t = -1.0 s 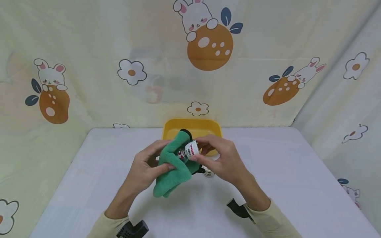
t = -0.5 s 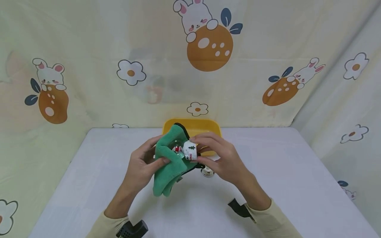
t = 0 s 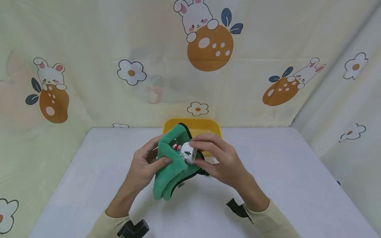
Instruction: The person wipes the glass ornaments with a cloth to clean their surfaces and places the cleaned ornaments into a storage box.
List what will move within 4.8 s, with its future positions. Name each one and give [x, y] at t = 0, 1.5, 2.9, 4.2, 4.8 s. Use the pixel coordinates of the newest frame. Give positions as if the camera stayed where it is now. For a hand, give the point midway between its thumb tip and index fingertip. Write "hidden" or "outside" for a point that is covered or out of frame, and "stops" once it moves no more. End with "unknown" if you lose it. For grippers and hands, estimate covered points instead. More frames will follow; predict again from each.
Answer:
left hand: [178, 146] [177, 148] [183, 153] [178, 147] [181, 150]

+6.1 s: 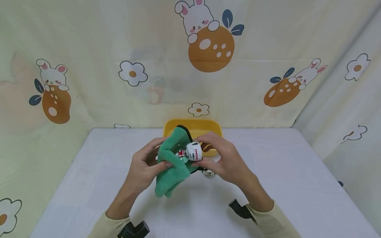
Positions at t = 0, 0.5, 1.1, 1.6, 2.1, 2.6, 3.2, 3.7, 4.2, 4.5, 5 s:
green cleaning cloth: [173, 165] [174, 166] [175, 168] [175, 165] [177, 167] [178, 167] [173, 157] [176, 162] stops
snow globe with red Santa: [190, 153] [190, 154] [190, 153] [190, 148] [187, 147] [187, 146] [192, 143] [188, 148] [194, 147] [193, 146] [189, 147]

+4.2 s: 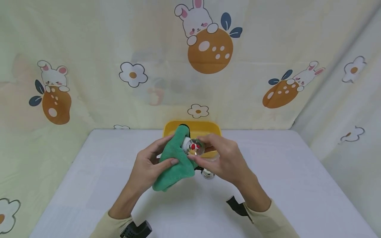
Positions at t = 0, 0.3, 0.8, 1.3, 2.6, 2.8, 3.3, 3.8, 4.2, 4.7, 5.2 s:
snow globe with red Santa: [193, 147] [192, 146] [188, 147] [188, 147] [187, 151] [187, 151] [187, 146] [185, 149] [184, 150] [187, 148] [188, 146]
right hand: [201, 151] [200, 151] [198, 152] [199, 154] [197, 156] [195, 155] [195, 149] [194, 153] [193, 155] [194, 152] [194, 150]

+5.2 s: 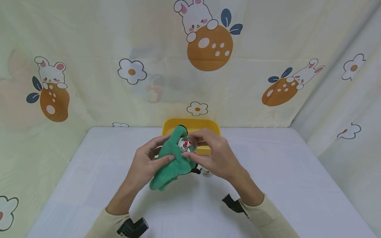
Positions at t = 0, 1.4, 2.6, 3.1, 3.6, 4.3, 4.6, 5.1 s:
green cleaning cloth: [173, 163] [151, 170] [151, 169] [156, 165] [164, 163] [176, 162] [180, 162] [180, 158]
snow globe with red Santa: [188, 144] [186, 130] [181, 134] [182, 133] [182, 133] [182, 133] [182, 133] hidden
snow globe with white figure: [207, 171] [207, 171] [207, 171] [207, 171] [207, 171] [208, 168] [209, 167] [212, 156]
left hand: [180, 145] [156, 155] [155, 154] [160, 150] [167, 148] [178, 148] [183, 148] [183, 146]
right hand: [193, 147] [192, 128] [188, 128] [197, 139] [209, 157] [214, 165] [213, 165] [215, 156]

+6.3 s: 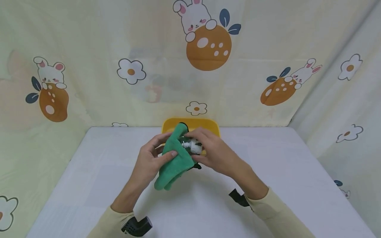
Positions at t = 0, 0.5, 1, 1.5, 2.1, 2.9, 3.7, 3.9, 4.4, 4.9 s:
snow globe with white figure: [192, 145] [186, 144] [186, 144] [185, 145] [184, 144] [185, 145] [184, 144] [185, 145] [184, 148] [187, 148]

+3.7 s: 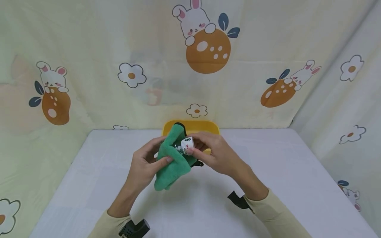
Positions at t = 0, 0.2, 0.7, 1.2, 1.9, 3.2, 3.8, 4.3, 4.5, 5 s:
snow globe with white figure: [185, 146] [185, 147] [184, 150] [187, 150] [187, 154] [186, 152] [186, 153] [188, 151] [187, 151] [184, 153]
right hand: [193, 146] [193, 147] [193, 152] [196, 153] [196, 155] [194, 153] [195, 154] [197, 154] [195, 154] [192, 155]

